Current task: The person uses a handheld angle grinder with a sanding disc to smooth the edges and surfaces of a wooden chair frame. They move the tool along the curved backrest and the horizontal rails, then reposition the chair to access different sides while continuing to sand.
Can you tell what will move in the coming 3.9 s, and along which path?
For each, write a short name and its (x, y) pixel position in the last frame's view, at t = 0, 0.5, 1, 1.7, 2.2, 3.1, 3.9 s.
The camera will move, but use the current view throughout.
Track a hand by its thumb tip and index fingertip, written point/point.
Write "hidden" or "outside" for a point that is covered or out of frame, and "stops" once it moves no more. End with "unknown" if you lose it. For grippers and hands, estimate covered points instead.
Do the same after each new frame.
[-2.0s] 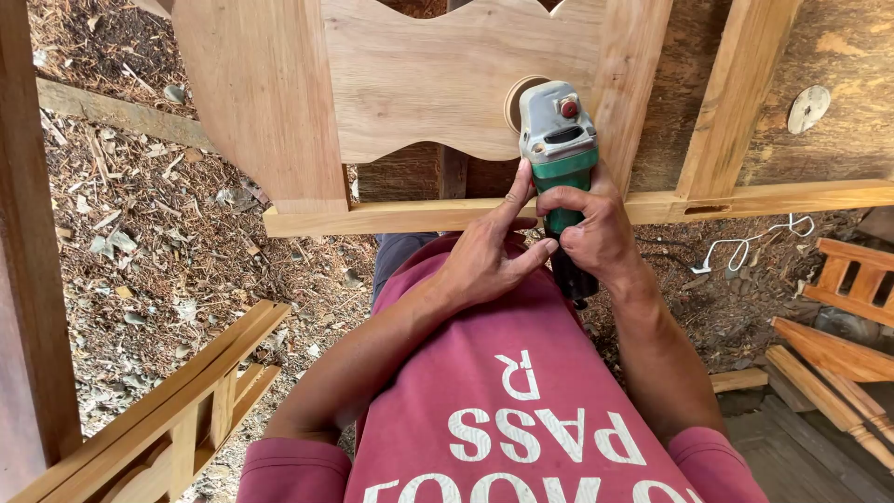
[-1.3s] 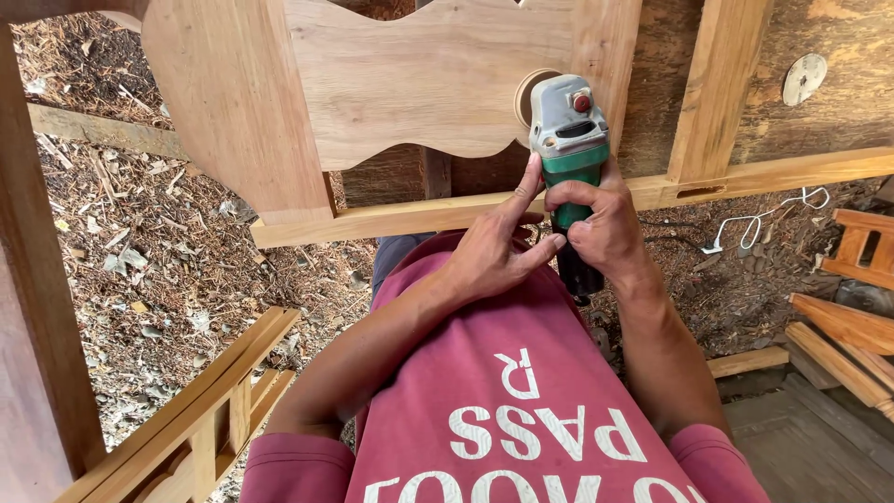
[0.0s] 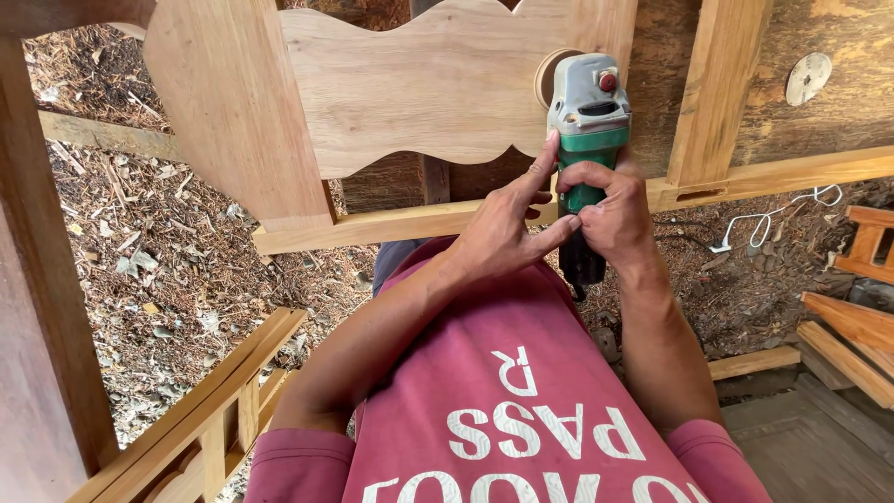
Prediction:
green and grey angle grinder: (590, 145) (548, 141) (511, 141) (462, 142) (418, 140) (343, 132) (377, 126)
left hand: (575, 222)/(554, 129) (538, 220)/(509, 129) (502, 222)/(470, 134) (460, 225)/(418, 137) (423, 224)/(375, 139) (361, 215)/(301, 136) (388, 210)/(335, 127)
right hand: (585, 213)/(555, 190) (548, 204)/(516, 185) (518, 203)/(483, 186) (478, 202)/(440, 189) (443, 200)/(402, 188) (383, 188)/(333, 184) (413, 185)/(365, 176)

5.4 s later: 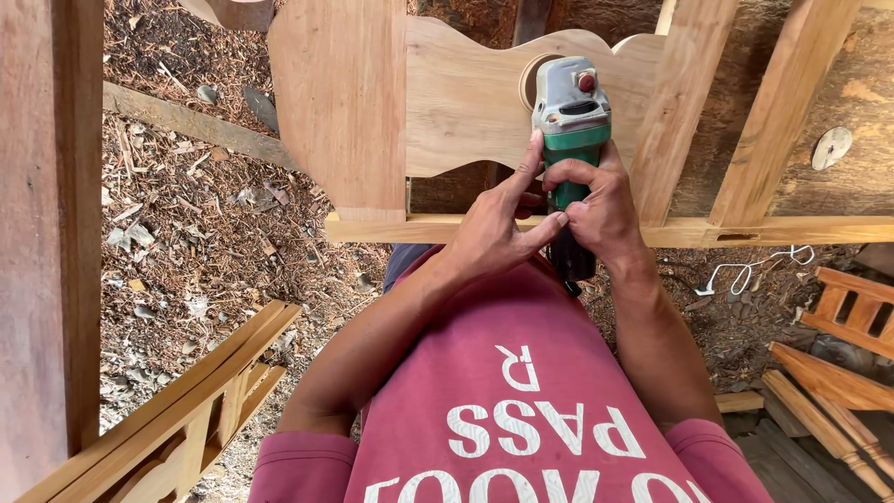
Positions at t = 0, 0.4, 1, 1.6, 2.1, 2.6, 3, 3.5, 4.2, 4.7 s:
green and grey angle grinder: (574, 144) (593, 147) (621, 151) (648, 153) (668, 156) (690, 149) (544, 98) (454, 89) (472, 90) (489, 99)
left hand: (563, 220)/(538, 134) (580, 221)/(558, 135) (602, 224)/(587, 138) (626, 225)/(617, 138) (641, 223)/(638, 138) (655, 221)/(661, 134) (534, 190)/(501, 97) (467, 179)/(422, 104) (479, 178)/(436, 100) (490, 186)/(450, 103)
right hand: (567, 200)/(539, 182) (579, 204)/(556, 182) (598, 206)/(579, 184) (623, 209)/(606, 184) (641, 211)/(628, 187) (651, 216)/(640, 190) (547, 172)/(516, 154) (476, 155)/(428, 142) (493, 156)/(447, 142) (509, 167)/(466, 152)

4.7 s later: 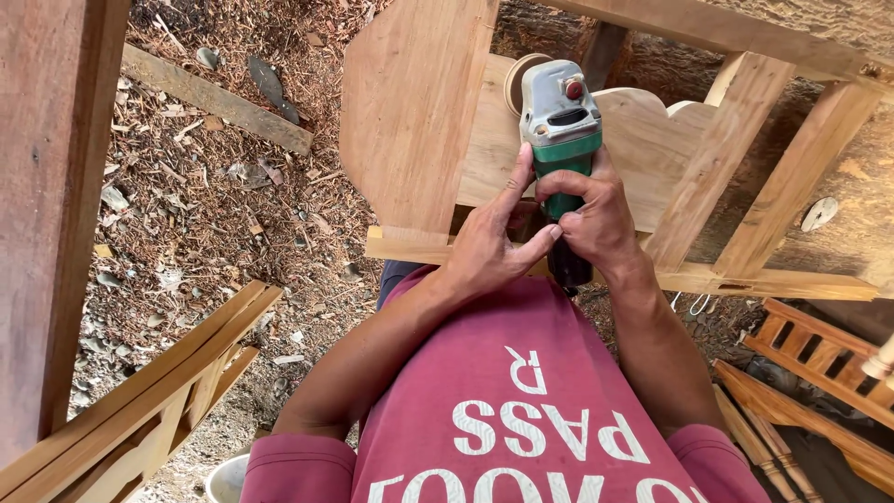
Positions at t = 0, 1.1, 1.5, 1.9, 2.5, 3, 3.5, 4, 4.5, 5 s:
green and grey angle grinder: (564, 151) (622, 177) (641, 177) (660, 178) (689, 188) (717, 193) (732, 197) (737, 214) (783, 256) (744, 287)
left hand: (552, 233)/(528, 149) (602, 253)/(591, 170) (621, 252)/(611, 168) (635, 250)/(628, 169) (658, 257)/(658, 177) (684, 259)/(689, 178) (704, 259)/(708, 179) (606, 213)/(616, 156) (464, 161)/(405, 113) (517, 298)/(482, 249)
right hand: (566, 212)/(532, 196) (609, 231)/(585, 214) (624, 228)/(606, 212) (639, 237)/(619, 212) (658, 238)/(648, 217) (681, 243)/(676, 222) (686, 247)/(689, 225) (706, 264)/(703, 250) (772, 324)/(736, 282) (734, 351)/(707, 308)

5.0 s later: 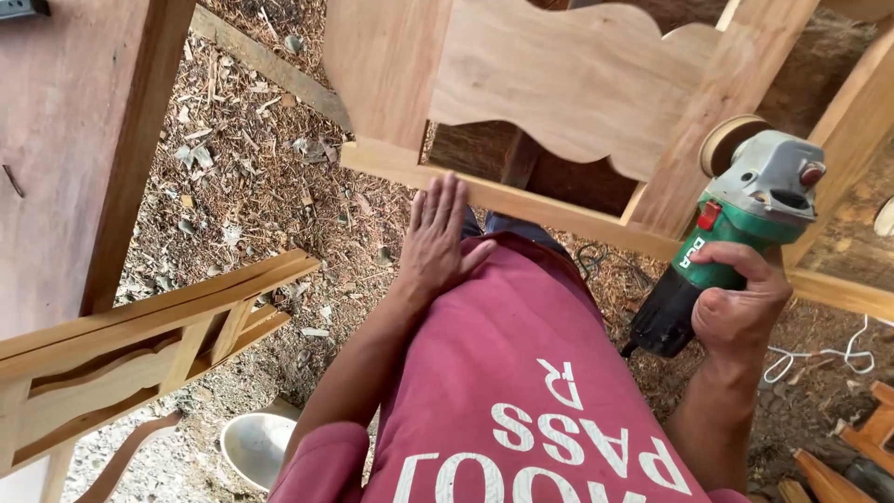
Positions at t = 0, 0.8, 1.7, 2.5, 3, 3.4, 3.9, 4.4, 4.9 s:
green and grey angle grinder: (736, 228) (666, 469) outside (771, 332) (674, 319) (651, 312) (658, 311) (680, 317) (705, 324)
left hand: (495, 246)/(462, 184) (501, 254)/(490, 184) (716, 321)/(725, 256) (763, 398)/(727, 321) (670, 376)/(634, 300) (652, 369)/(609, 298) (659, 369)/(616, 297) (677, 376)/(640, 301) (697, 383)/(667, 307)
right hand: (708, 298)/(697, 264) (608, 499)/(621, 463) outside/(879, 422) (755, 378)/(735, 366) (669, 369)/(643, 353) (655, 362)/(625, 349) (661, 360)/(631, 345) (681, 369)/(650, 351) (697, 373)/(673, 355)

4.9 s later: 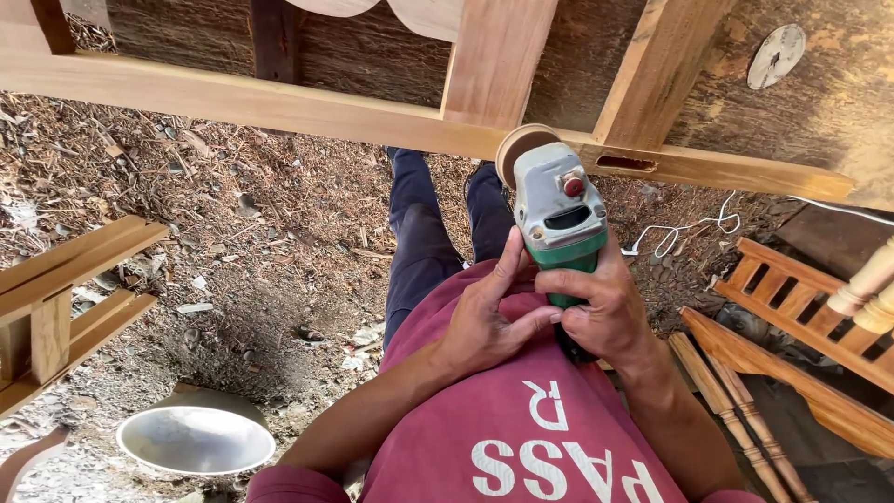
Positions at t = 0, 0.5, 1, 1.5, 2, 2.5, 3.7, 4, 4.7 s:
green and grey angle grinder: (564, 240) (567, 243) (535, 238) (570, 242) (597, 244) (635, 256) (625, 249) (625, 250) (717, 271)
left hand: (559, 315)/(516, 227) (562, 319)/(522, 229) (537, 309)/(481, 226) (563, 315)/(521, 226) (587, 319)/(553, 230) (611, 329)/(594, 236) (606, 322)/(583, 231) (605, 324)/(584, 234) (605, 299)/(608, 257)
right hand: (563, 298)/(530, 287) (560, 302)/(533, 289) (536, 296)/(504, 287) (557, 301)/(537, 290) (580, 303)/(560, 291) (610, 312)/(589, 301) (611, 308)/(584, 294) (611, 309)/(585, 295) (673, 305)/(664, 304)

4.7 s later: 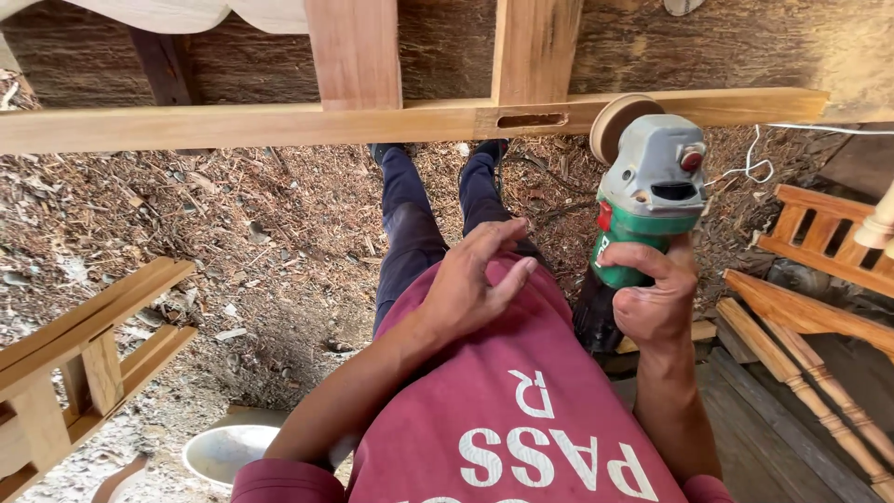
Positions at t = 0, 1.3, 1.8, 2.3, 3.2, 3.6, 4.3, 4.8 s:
green and grey angle grinder: (645, 218) (548, 202) (565, 205) (552, 204) (636, 212) (546, 213) (522, 207) (551, 208)
left hand: (535, 265)/(531, 222) (551, 278)/(499, 198) (564, 282)/(518, 203) (557, 281)/(507, 203) (606, 293)/(585, 209) (550, 298)/(500, 218) (529, 294)/(476, 218) (550, 295)/(506, 214)
right hand: (610, 261)/(595, 261) (559, 261)/(521, 253) (571, 264)/(535, 256) (566, 262)/(530, 257) (626, 263)/(601, 263) (566, 270)/(522, 262) (548, 266)/(500, 260) (568, 271)/(525, 264)

